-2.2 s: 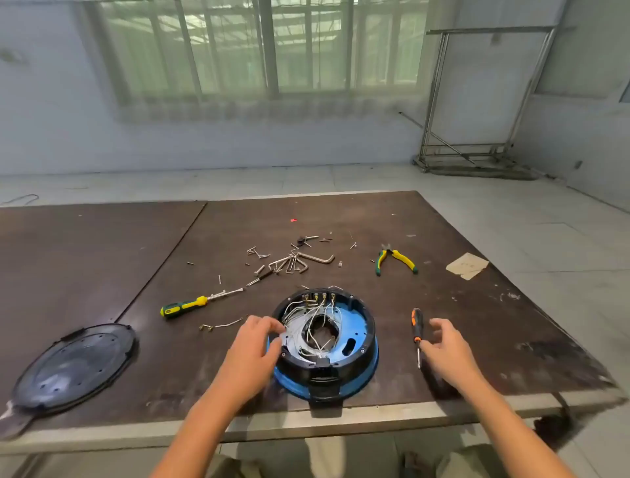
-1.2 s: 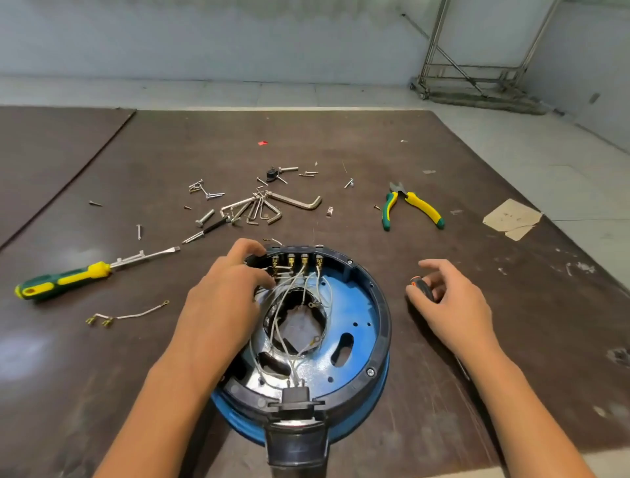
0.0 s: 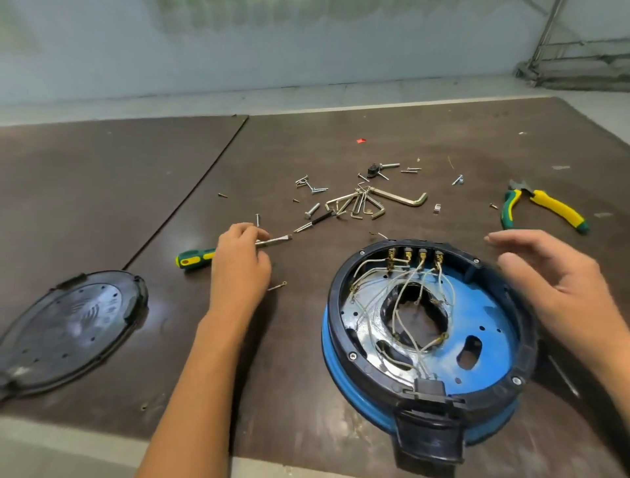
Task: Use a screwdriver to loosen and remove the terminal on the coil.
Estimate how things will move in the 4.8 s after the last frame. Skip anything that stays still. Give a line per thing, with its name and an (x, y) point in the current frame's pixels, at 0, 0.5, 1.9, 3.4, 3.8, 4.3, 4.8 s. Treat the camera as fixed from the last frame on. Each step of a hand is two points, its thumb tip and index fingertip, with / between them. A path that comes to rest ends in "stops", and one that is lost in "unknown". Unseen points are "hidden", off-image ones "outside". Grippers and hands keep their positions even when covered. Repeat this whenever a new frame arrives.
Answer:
green and yellow flathead screwdriver: (205, 257) (234, 258) (511, 283) (556, 263) (556, 266) (523, 231) (525, 231)
round blue and black appliance base: (429, 340) (423, 338) (419, 357) (440, 367) stops
short white jumper wire with brass terminals: (399, 260) (399, 260) hidden (408, 281) (412, 278) stops
left hand: (253, 256)/(267, 240) (226, 267)/(235, 251) (451, 256)/(436, 219) (395, 278)/(411, 275) (412, 275)/(411, 278) (414, 277)/(411, 283) (423, 281)/(412, 285)
right hand: (499, 261)/(489, 241) (484, 278)/(465, 250) (459, 277)/(463, 254) (526, 224)/(489, 263) (493, 233)/(477, 271) (458, 221)/(480, 257) (456, 216)/(457, 247)

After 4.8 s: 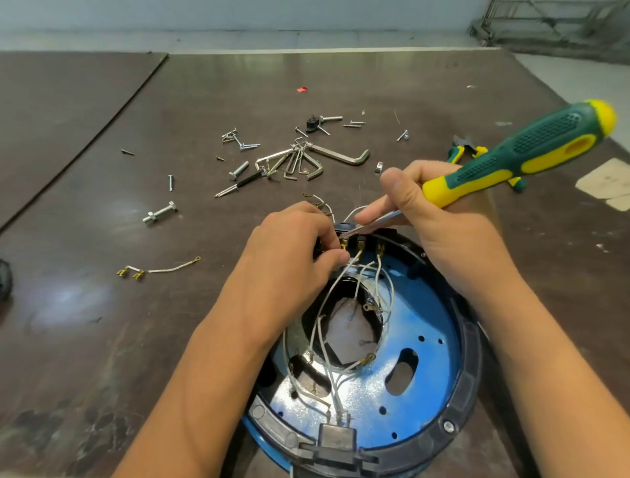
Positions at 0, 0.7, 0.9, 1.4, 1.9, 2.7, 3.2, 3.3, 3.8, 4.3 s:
green and yellow flathead screwdriver: (458, 184) (449, 186) (453, 172) (459, 166) (448, 167) (423, 144) (415, 133) (406, 126) (379, 134) (397, 152)
round blue and black appliance base: (362, 347) (355, 346) (351, 345) (351, 345) (353, 348) (352, 346) (353, 346) (353, 346) (353, 347) (350, 353)
short white jumper wire with brass terminals: (343, 244) (338, 252) (338, 252) (340, 250) (337, 252) (339, 253) (339, 253) (339, 252) (339, 254) (341, 260)
left hand: (351, 250)/(338, 255) (324, 247)/(343, 247) (332, 249)/(345, 248) (323, 250)/(341, 251) (325, 248)/(342, 249) (327, 249)/(341, 251) (326, 248)/(340, 250) (327, 247)/(341, 251) (327, 250)/(342, 252) (332, 253)/(343, 256)
right hand: (384, 169)/(386, 208) (382, 164)/(393, 214) (388, 158)/(398, 199) (393, 161)/(398, 195) (376, 160)/(382, 208) (369, 144)/(380, 180) (358, 131)/(383, 171) (352, 125)/(374, 162) (336, 140)/(351, 168) (359, 149)/(373, 185)

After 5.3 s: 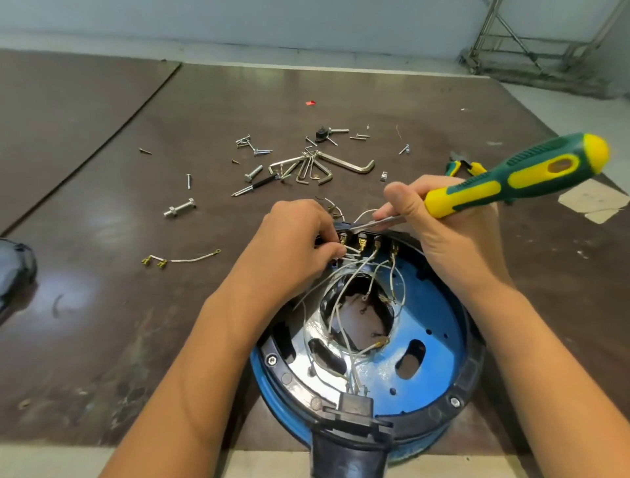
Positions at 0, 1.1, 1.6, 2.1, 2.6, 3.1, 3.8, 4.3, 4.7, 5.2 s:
green and yellow flathead screwdriver: (458, 197) (439, 225) (443, 171) (447, 174) (441, 167) (438, 174) (425, 177) (446, 169) (547, 222) (522, 237)
short white jumper wire with brass terminals: (352, 248) (351, 250) (353, 250) (353, 250) (353, 251) (353, 252) (352, 253) (358, 245) (313, 193) (299, 213)
left hand: (347, 243)/(338, 246) (349, 247)/(343, 249) (348, 248)/(343, 250) (348, 249)/(344, 250) (345, 247)/(339, 250) (345, 249)/(344, 247) (344, 250)/(343, 250) (350, 246)/(344, 249) (307, 199)/(297, 206) (280, 217)/(286, 213)
right hand: (391, 182)/(387, 212) (359, 213)/(382, 233) (376, 163)/(376, 198) (385, 166)/(383, 199) (386, 163)/(387, 198) (391, 163)/(388, 199) (384, 164)/(386, 199) (411, 148)/(400, 191) (524, 190)/(478, 225) (483, 205)/(439, 236)

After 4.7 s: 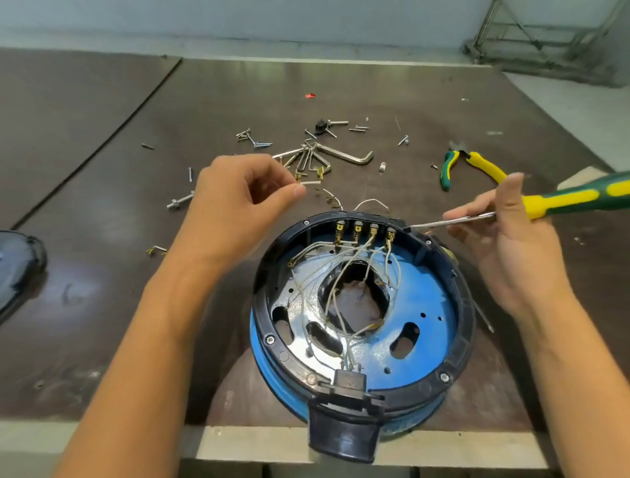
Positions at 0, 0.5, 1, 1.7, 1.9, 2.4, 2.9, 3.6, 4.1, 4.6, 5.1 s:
green and yellow flathead screwdriver: (537, 206) (511, 220) (508, 221) (493, 230) (484, 229) (493, 181) (490, 209) (478, 226) (477, 205) (479, 164) (482, 165)
short white jumper wire with brass terminals: (309, 181) (297, 203) hidden hidden hidden hidden hidden hidden hidden hidden hidden
left hand: (303, 187)/(294, 194) (279, 207)/(285, 204) (375, 228)/(368, 232) (373, 237)/(366, 242) (373, 240)/(367, 241) (368, 240)/(367, 242) (369, 239)/(367, 242) (368, 241)/(364, 244) (369, 240)/(365, 243) (363, 238)/(366, 242) (357, 237)/(366, 244)
right hand: (513, 175)/(471, 211) (472, 190)/(432, 222) (461, 188)/(430, 214) (422, 201)/(410, 230) (397, 201)/(405, 228) (445, 158)/(427, 200) (428, 181)/(414, 220) (407, 200)/(402, 231) (410, 184)/(409, 228) (427, 144)/(420, 194) (432, 152)/(426, 189)

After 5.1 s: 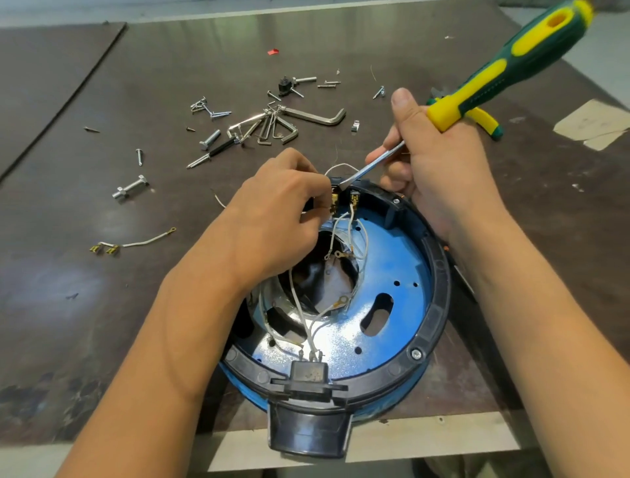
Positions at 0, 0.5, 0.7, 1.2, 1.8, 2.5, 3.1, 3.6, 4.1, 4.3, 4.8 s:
green and yellow flathead screwdriver: (456, 104) (452, 115) (451, 115) (450, 120) (451, 157) (452, 106) (449, 120) (444, 120) (465, 126) (464, 130) (451, 118)
left hand: (318, 210)/(329, 217) (321, 211)/(330, 216) (324, 211)/(327, 216) (330, 211)/(329, 216) stops
right hand: (396, 96)/(392, 143) (400, 111)/(396, 148) (401, 112)/(395, 148) (402, 106)/(394, 151) (366, 138)/(369, 184) (396, 101)/(391, 147) (398, 116)/(393, 153) (398, 114)/(394, 157) (410, 93)/(389, 153) (398, 98)/(385, 153) (400, 111)/(398, 151)

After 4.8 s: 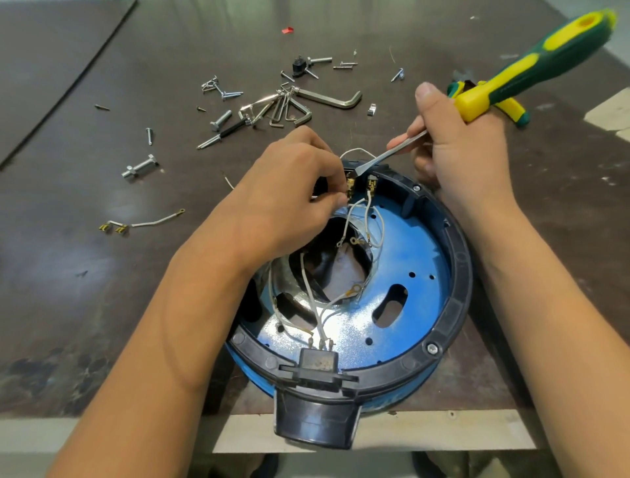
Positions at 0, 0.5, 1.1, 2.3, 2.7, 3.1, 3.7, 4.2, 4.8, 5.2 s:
green and yellow flathead screwdriver: (480, 99) (476, 107) (474, 110) (476, 93) (484, 93) (492, 91) (493, 90) (485, 87) (475, 100) (478, 99)
right hand: (424, 91)/(420, 133) (419, 102)/(416, 138) (418, 103)/(417, 137) (414, 85)/(412, 133) (428, 79)/(417, 132) (427, 75)/(421, 117) (433, 74)/(409, 117) (426, 71)/(416, 129) (426, 85)/(417, 136) (439, 78)/(424, 139)

